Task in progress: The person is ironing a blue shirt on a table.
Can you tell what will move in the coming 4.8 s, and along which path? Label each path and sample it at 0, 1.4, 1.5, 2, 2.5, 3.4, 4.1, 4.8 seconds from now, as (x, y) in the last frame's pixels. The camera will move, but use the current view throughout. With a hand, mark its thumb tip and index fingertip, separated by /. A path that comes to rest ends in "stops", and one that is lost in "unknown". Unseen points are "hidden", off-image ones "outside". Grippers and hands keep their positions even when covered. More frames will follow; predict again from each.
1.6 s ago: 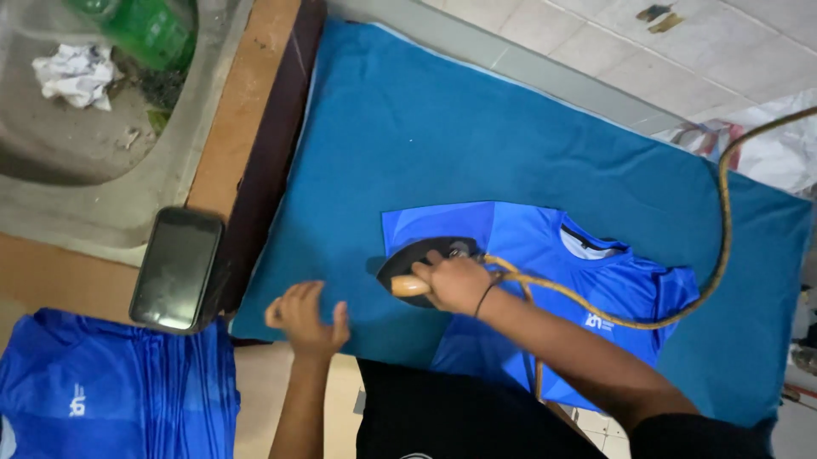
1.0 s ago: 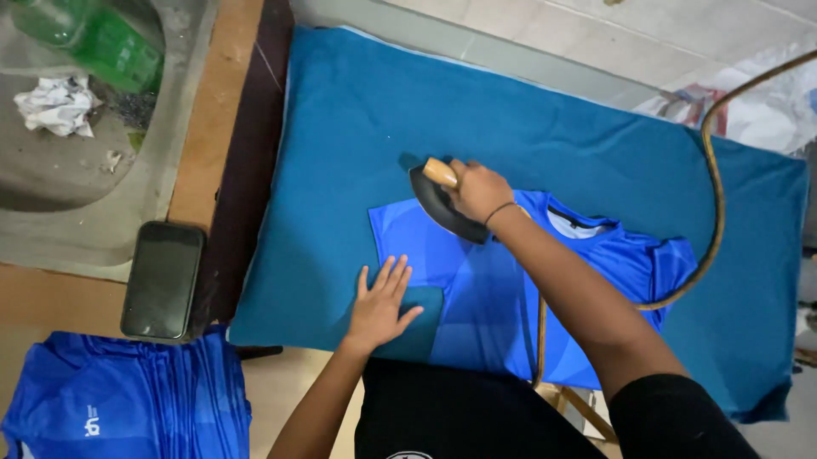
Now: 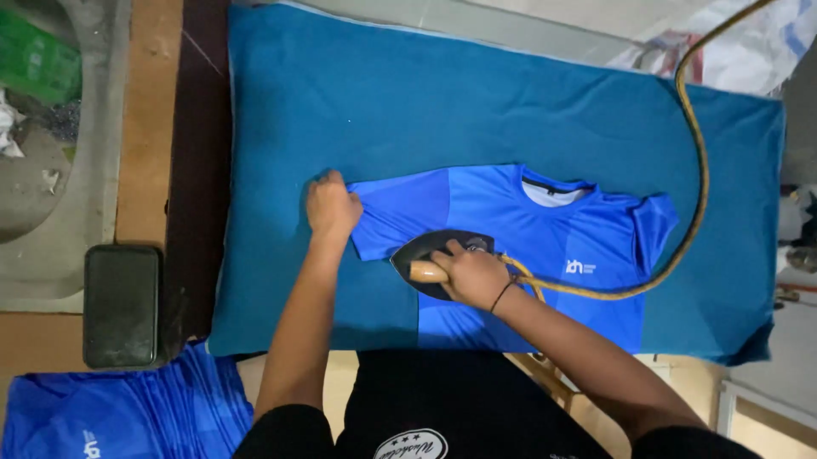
black steam iron with wooden handle: (443, 264) (704, 277) (704, 277) (704, 277) (704, 277) (704, 277) (639, 247) (636, 222)
blue T-shirt with white logo: (534, 268) (485, 262) (484, 263) (475, 257) (482, 256) stops
left hand: (350, 195)/(338, 186) (476, 224)/(474, 203) (548, 245)/(558, 217) (611, 243)/(628, 228) (625, 244)/(643, 223) (603, 283)/(616, 220) (559, 193)/(568, 168) (548, 185)/(561, 158)
right hand: (442, 281)/(434, 258) (678, 243)/(690, 250) (635, 235)/(650, 237) (625, 244)/(627, 252) (638, 268)/(649, 265) (637, 248)/(659, 229) (634, 240)/(659, 206) (644, 201)/(659, 200)

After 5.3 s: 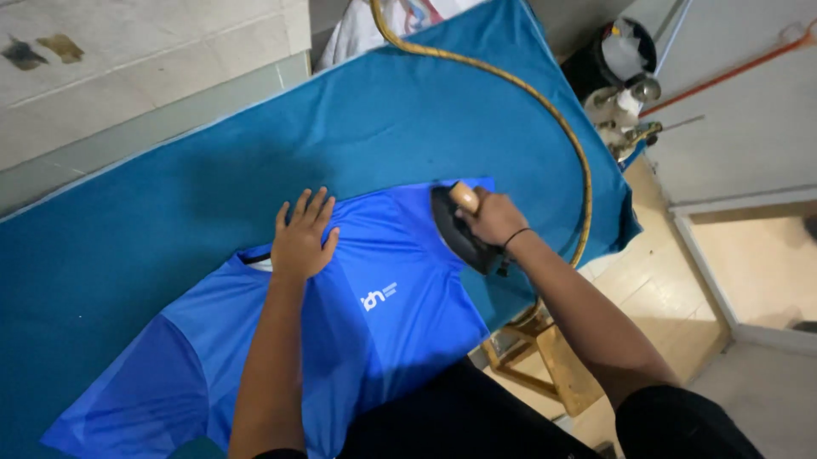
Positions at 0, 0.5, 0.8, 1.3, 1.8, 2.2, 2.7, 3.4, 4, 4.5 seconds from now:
black steam iron with wooden handle: (467, 227) (501, 199) (463, 251) (504, 218) (454, 256) (432, 259) (427, 260) (412, 222) (345, 208) (354, 174)
left hand: (336, 229)/(330, 198) (387, 230)/(375, 203) (380, 202)/(376, 194) (388, 197)/(391, 190) (394, 195)/(396, 187) (392, 183)/(394, 179) (391, 185)/(383, 175) (323, 203)/(320, 195) (308, 215)/(297, 206) (340, 247)/(309, 215)
right hand: (459, 211)/(473, 196) (495, 176)/(511, 164) (457, 243)/(462, 225) (498, 197)/(511, 184) (448, 259)/(440, 231) (434, 268)/(423, 244) (428, 258)/(427, 235) (399, 204)/(412, 193) (328, 185)/(343, 175) (337, 148)/(353, 130)

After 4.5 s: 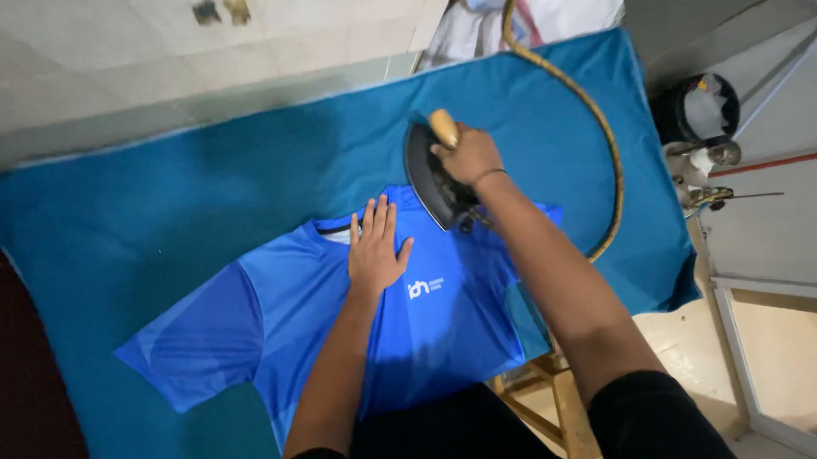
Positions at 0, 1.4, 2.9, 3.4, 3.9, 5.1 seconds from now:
black steam iron with wooden handle: (442, 175) (573, 206) (601, 260) stops
left hand: (410, 240)/(390, 203) (395, 255)/(379, 217) (591, 315)/(576, 307) (598, 310)/(577, 302) (581, 313)/(564, 304) (571, 302)/(570, 314)
right hand: (433, 147)/(451, 133) (573, 184)/(590, 174) (614, 239)/(631, 246) (610, 238)/(624, 243) (612, 239)/(627, 242) (619, 239)/(631, 239)

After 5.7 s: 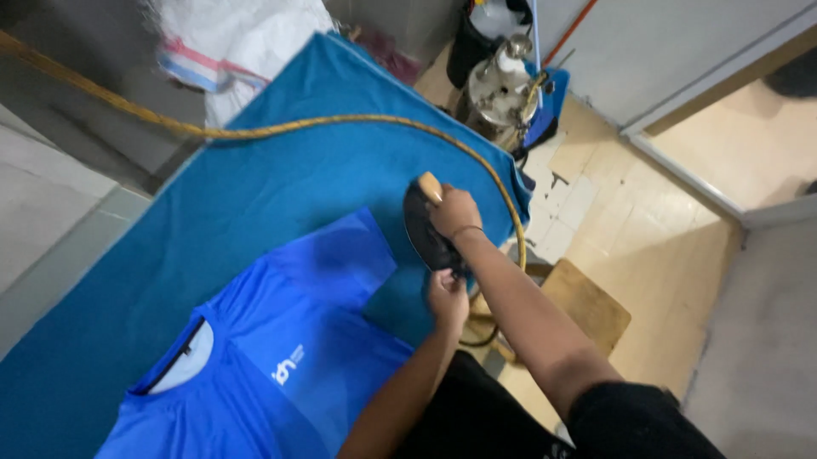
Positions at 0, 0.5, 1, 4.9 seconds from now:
black steam iron with wooden handle: (434, 224) (467, 194) (468, 208) (577, 201)
left hand: (462, 278)/(453, 273) (456, 251)/(468, 258) (475, 261)/(464, 260) outside
right hand: (430, 207)/(442, 197) (474, 179)/(495, 174) (480, 191)/(493, 191) (580, 188)/(594, 159)

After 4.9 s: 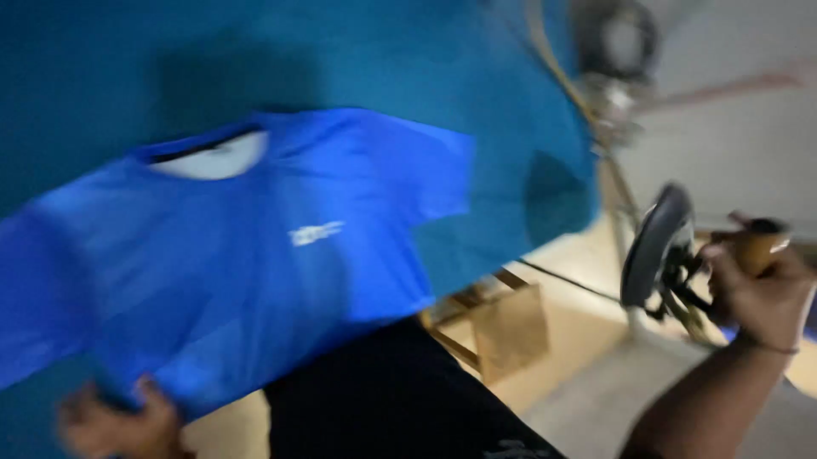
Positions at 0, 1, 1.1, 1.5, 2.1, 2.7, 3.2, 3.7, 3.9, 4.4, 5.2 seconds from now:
black steam iron with wooden handle: (689, 259) (287, 125) (270, 128) (240, 144) (246, 88) (289, 66) (227, 147) (212, 136) (203, 141) (130, 195) (86, 154)
left hand: (134, 379)/(76, 390) (168, 166)/(124, 114) (157, 158)/(106, 110) (146, 138)/(129, 142) (147, 145)/(120, 136) (252, 182)/(209, 131) (187, 180)/(140, 139) (184, 194)/(126, 147) (181, 194)/(122, 149) (103, 249)/(38, 203) (91, 253)/(12, 206)
right hand: (710, 252)/(733, 236) (276, 103)/(295, 77) (265, 106)/(282, 80) (231, 131)/(242, 101) (237, 72)/(235, 28) (274, 39)/outside (215, 132)/(229, 102) (195, 120)/(204, 89) (185, 136)/(189, 79) (106, 183)/(120, 142) (68, 143)/(69, 110)

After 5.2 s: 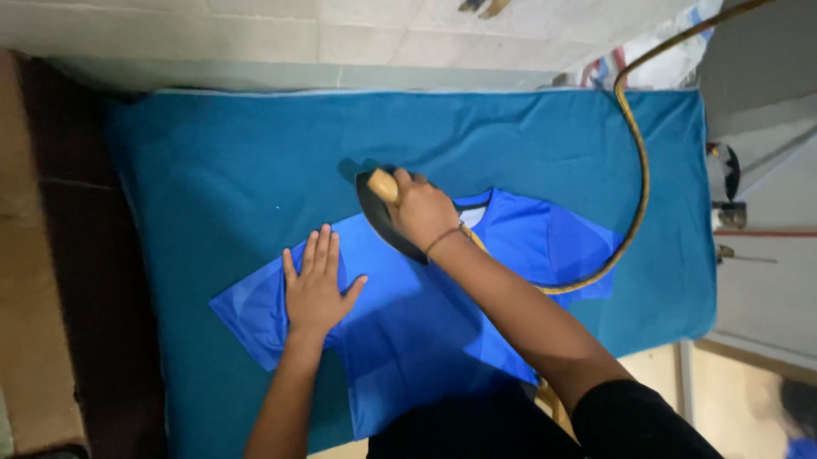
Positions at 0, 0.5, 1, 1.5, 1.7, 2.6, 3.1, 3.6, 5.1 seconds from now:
black steam iron with wooden handle: (396, 213) (514, 230) (519, 217) (527, 213) (534, 216) (577, 259) (577, 272) (643, 276) (683, 306)
blue T-shirt with white logo: (447, 306) (447, 306) (447, 306) (447, 306) (447, 306) (447, 306) (447, 306) (425, 286) (489, 363)
left hand: (366, 281)/(333, 238) (405, 266)/(372, 227) (451, 245)/(424, 205) (477, 262)/(454, 220) (403, 260)/(370, 231) (394, 320)/(355, 302) (380, 387)/(335, 380) (330, 428)/(287, 427) outside
right hand: (390, 204)/(397, 183) (511, 216)/(529, 197) (515, 195)/(531, 187) (521, 183)/(536, 174) (520, 201)/(531, 178) (567, 232)/(570, 222) (575, 245)/(581, 228) (640, 251)/(660, 241) (678, 415)/(673, 414)

